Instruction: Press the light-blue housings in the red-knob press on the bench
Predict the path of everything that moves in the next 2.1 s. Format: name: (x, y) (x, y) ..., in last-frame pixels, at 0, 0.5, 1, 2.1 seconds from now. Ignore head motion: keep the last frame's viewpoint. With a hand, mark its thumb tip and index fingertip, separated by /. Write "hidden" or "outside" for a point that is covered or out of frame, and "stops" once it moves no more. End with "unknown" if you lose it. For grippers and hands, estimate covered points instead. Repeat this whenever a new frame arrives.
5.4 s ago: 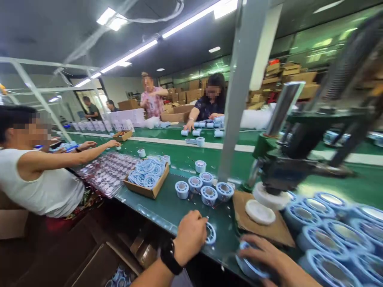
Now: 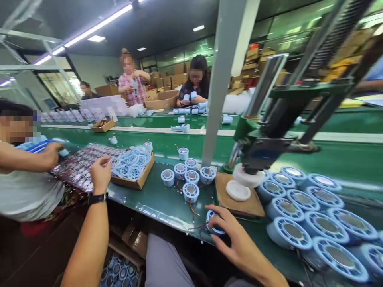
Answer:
light-blue round housing with wires: (215, 222) (220, 223) (227, 225) (218, 225)
light-blue slotted ring cover: (147, 183) (174, 206) (174, 204) (218, 221)
left hand: (111, 166)/(112, 161) (170, 205)/(174, 196) (173, 211)/(175, 191) (219, 231)/(217, 206)
right hand: (216, 232)/(210, 229) (217, 231)/(212, 225) (220, 229)/(224, 213) (225, 237)/(217, 208)

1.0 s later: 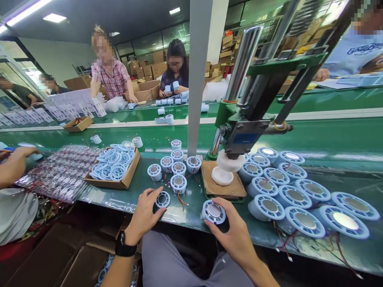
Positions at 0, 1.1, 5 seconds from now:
light-blue round housing with wires: (214, 212) (206, 213) hidden
light-blue slotted ring cover: (162, 199) (206, 209) hidden
left hand: (162, 207)/(162, 187) (207, 219)/(204, 195) (105, 155)/(110, 152)
right hand: (207, 216)/(210, 201) (213, 223)/(204, 197) unknown

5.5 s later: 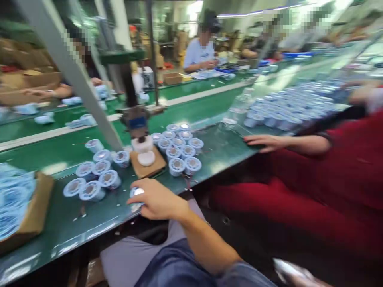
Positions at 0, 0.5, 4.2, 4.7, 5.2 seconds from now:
light-blue round housing with wires: (137, 197) (149, 193) hidden hidden (146, 157)
right hand: (140, 207)/(127, 203) (145, 201)/(138, 192) unknown

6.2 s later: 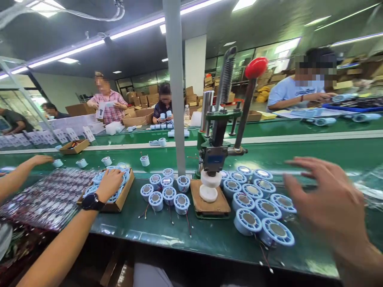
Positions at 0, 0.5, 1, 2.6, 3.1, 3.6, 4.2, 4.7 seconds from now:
light-blue slotted ring cover: (120, 177) (123, 173) (198, 233) hidden hidden (202, 226) stops
left hand: (122, 177)/(126, 176) (123, 169)/(125, 169) (193, 229)/(199, 228) unknown

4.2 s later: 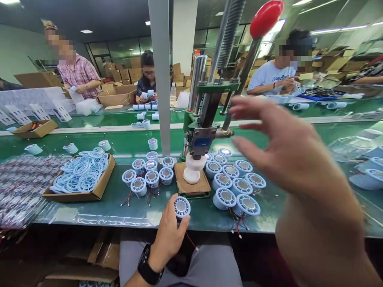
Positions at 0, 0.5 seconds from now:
right hand: (238, 138)/(236, 103) (188, 222)/(182, 191)

